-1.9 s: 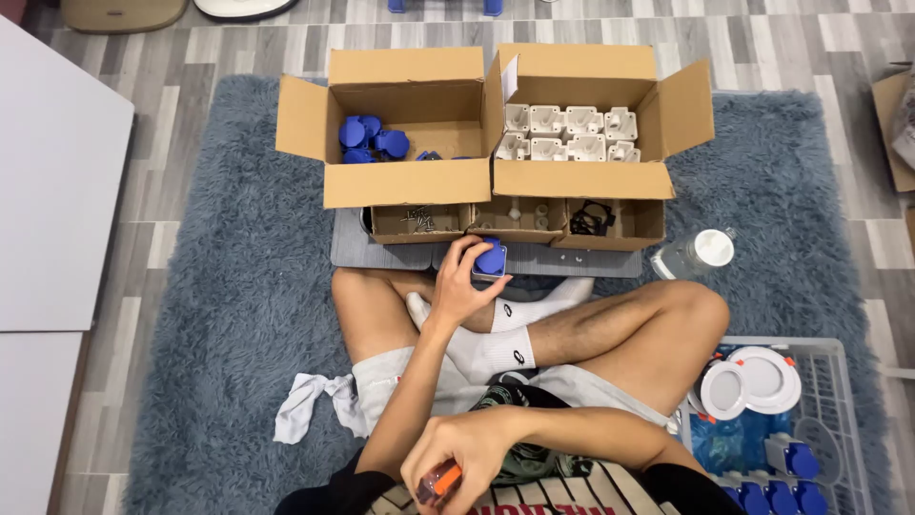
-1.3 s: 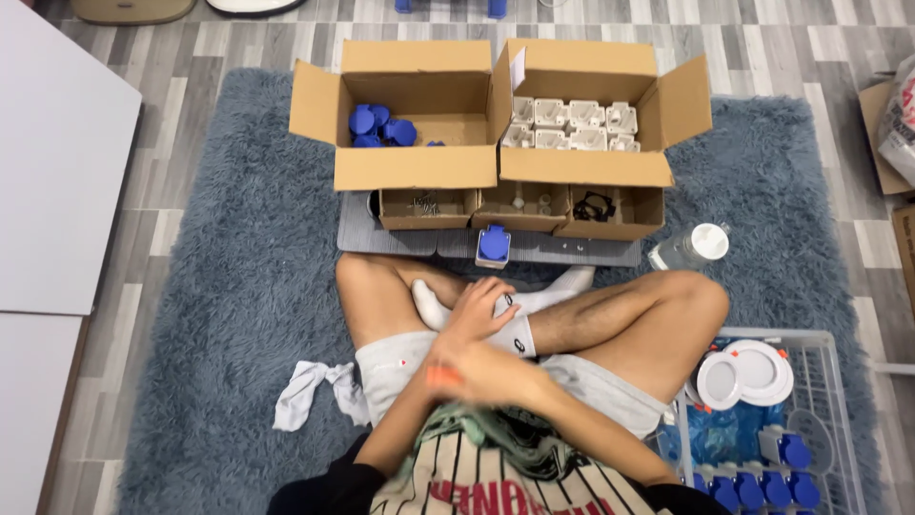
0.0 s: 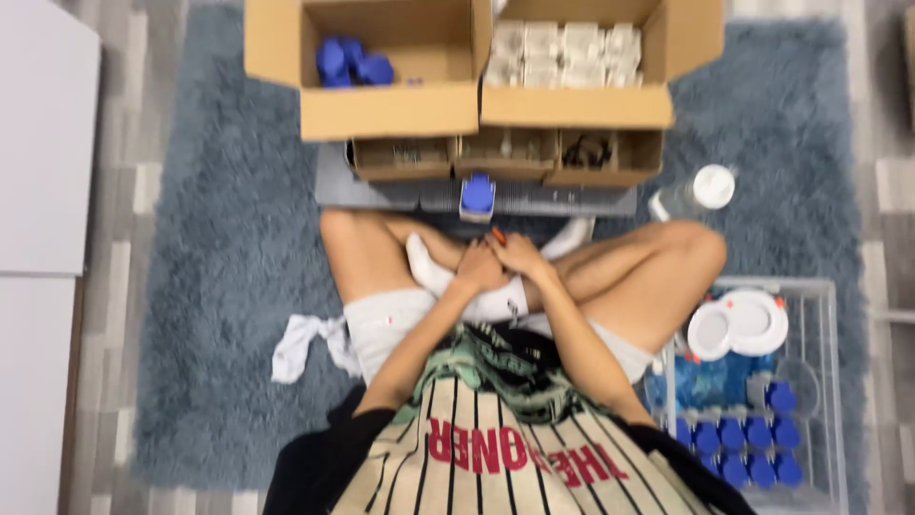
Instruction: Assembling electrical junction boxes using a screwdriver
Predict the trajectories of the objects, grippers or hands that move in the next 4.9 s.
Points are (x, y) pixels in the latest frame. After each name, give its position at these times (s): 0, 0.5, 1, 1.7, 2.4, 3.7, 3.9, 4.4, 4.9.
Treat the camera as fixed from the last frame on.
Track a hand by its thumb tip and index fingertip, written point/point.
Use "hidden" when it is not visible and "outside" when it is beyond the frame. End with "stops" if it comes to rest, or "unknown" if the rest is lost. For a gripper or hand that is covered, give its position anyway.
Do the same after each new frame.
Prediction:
orange-handled screwdriver: (497, 236) (499, 237) (495, 245) (481, 290) (499, 211) (486, 164) (532, 181) (550, 215) (560, 217)
small metal screw: hidden hidden hidden hidden hidden hidden (400, 180) (427, 226) (433, 230)
left hand: (509, 271)/(502, 245) (519, 272)/(498, 255) (519, 282)/(495, 264) (499, 316)/(491, 290) (461, 318)/(472, 301) (469, 354)/(495, 318) (437, 256)/(441, 248) (427, 235)/(431, 214) (438, 238)/(434, 227)
right hand: (485, 240)/(498, 253) (487, 242)/(505, 255) (486, 252)/(503, 263) (470, 297)/(482, 289) (495, 227)/(503, 202) (499, 173)/(521, 144) (571, 177)/(598, 152) (603, 205)/(623, 179) (612, 209)/(636, 182)

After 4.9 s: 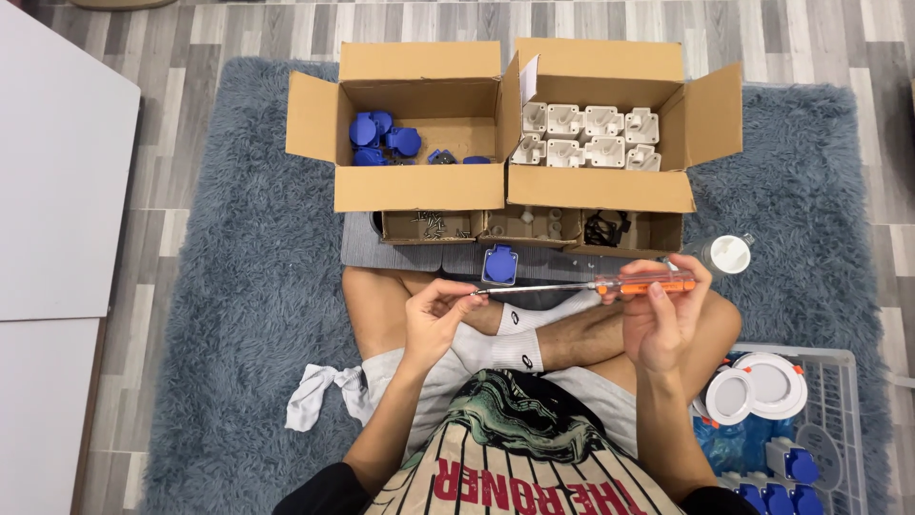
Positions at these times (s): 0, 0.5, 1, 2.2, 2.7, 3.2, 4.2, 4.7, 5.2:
orange-handled screwdriver: (603, 286) (623, 296) (614, 279) (547, 272) (541, 269) stops
small metal screw: (476, 292) (503, 309) hidden hidden hidden hidden hidden hidden hidden
left hand: (479, 299)/(475, 287) (485, 317)/(493, 313) (499, 303)/(509, 266) (518, 288)/(509, 267) stops
right hand: (658, 284)/(682, 259) (658, 301)/(694, 264) (639, 283)/(675, 250) (542, 272)/(545, 248) (549, 278)/(538, 244) (550, 273)/(530, 232) (530, 259)/(529, 232) (540, 270)/(528, 234) (542, 272)/(521, 233)

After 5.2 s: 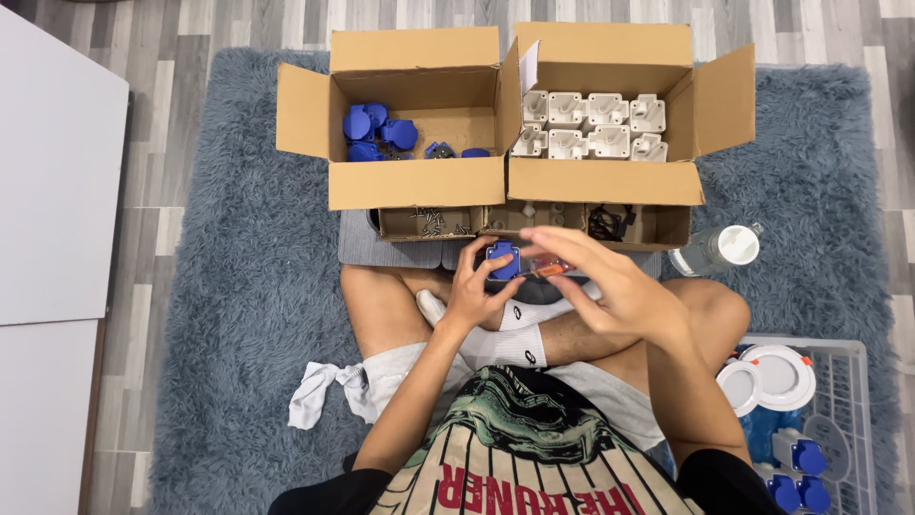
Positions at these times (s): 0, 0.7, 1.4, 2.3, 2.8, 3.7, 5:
orange-handled screwdriver: (546, 267) (542, 267) (546, 263) (551, 270) (545, 275) (506, 222) (587, 235)
left hand: (522, 279)/(512, 257) (523, 279)/(513, 256) (525, 281)/(514, 260) (528, 283)/(517, 261) (528, 284)/(518, 262) (513, 289)/(513, 259) (509, 285)/(475, 254)
right hand: (550, 274)/(528, 235) (554, 282)/(531, 254) (550, 274)/(537, 239) (533, 260)/(534, 238) (542, 279)/(537, 251) (508, 227)/(529, 209) (623, 230)/(653, 212)

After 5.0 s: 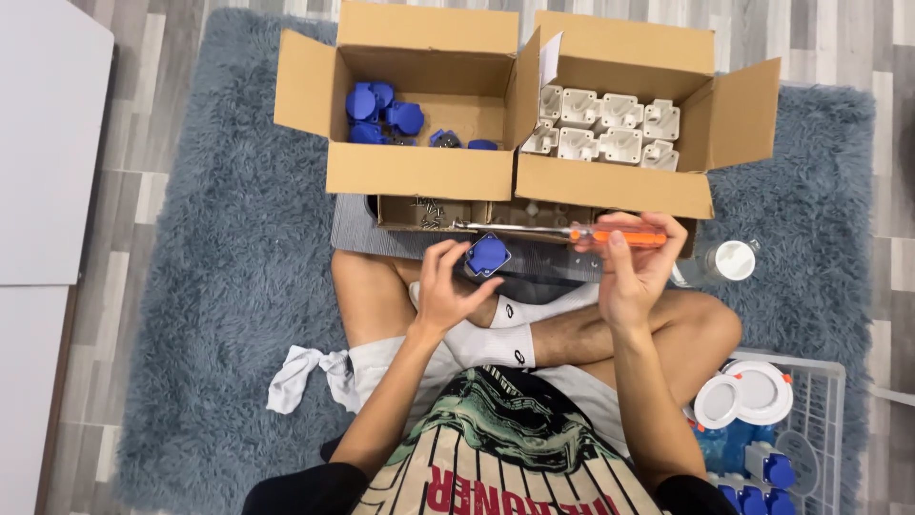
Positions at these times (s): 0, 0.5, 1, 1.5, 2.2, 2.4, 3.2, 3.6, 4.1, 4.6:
orange-handled screwdriver: (583, 235) (596, 253) (605, 261) (614, 261) (596, 232) (580, 224) (553, 238) (546, 245) (543, 237) (548, 238)
small metal screw: (457, 225) (462, 253) (473, 264) (482, 266) (515, 252) (513, 245) hidden hidden hidden hidden
left hand: (498, 279)/(467, 244) (463, 261)/(468, 245) (473, 267)/(481, 259) (480, 268)/(488, 263) (504, 280)/(498, 241) stops
right hand: (620, 232)/(652, 217) (640, 251)/(673, 232) (645, 257)/(684, 239) (644, 268)/(695, 234) (609, 237)/(661, 189) (588, 231)/(631, 183) (538, 231)/(556, 196) (556, 255)/(537, 220) (542, 247)/(532, 205) (529, 228)/(539, 195)

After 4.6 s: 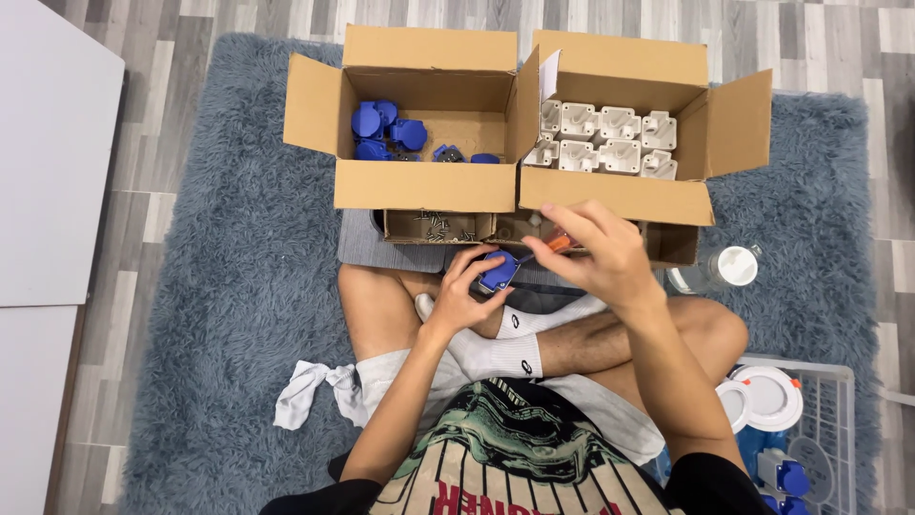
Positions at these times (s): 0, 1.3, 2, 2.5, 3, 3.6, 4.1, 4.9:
orange-handled screwdriver: (552, 246) (548, 254) (548, 245) (550, 243) (548, 242) (546, 253) (544, 246) (574, 255)
right hand: (533, 238)/(542, 205) (559, 265)/(525, 219) (557, 254)/(529, 205) (523, 238)/(534, 199) (538, 249)/(534, 206) (560, 261)/(530, 226) (525, 243)/(539, 211) (553, 238)/(581, 215)

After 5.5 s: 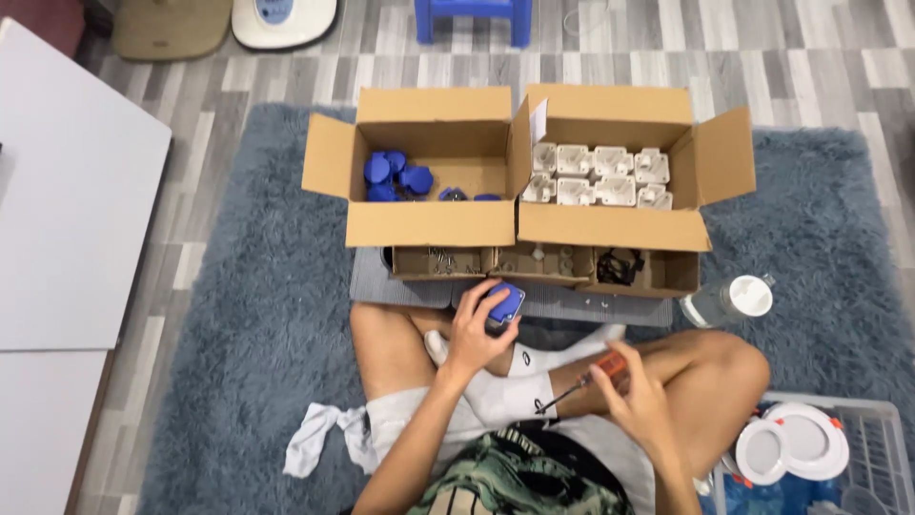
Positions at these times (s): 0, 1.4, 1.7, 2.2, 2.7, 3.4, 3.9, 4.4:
orange-handled screwdriver: (592, 376) (623, 395) stops
white junction box with blue cover: (502, 305) (541, 391) (533, 395) (542, 394) (545, 397) (545, 397) (559, 401) (538, 394)
left hand: (516, 319)/(506, 291) (541, 431)/(529, 353) (522, 408)/(528, 365) (520, 446)/(520, 392) outside outside/(485, 498) (508, 409)/(514, 420) (514, 378)/(530, 362)
right hand: (596, 376)/(612, 344) (546, 414)/(553, 365) (542, 430)/(548, 371) (550, 420)/(549, 366) (553, 423)/(548, 371) (552, 422)/(550, 369) (558, 429)/(565, 373) (535, 430)/(539, 385)

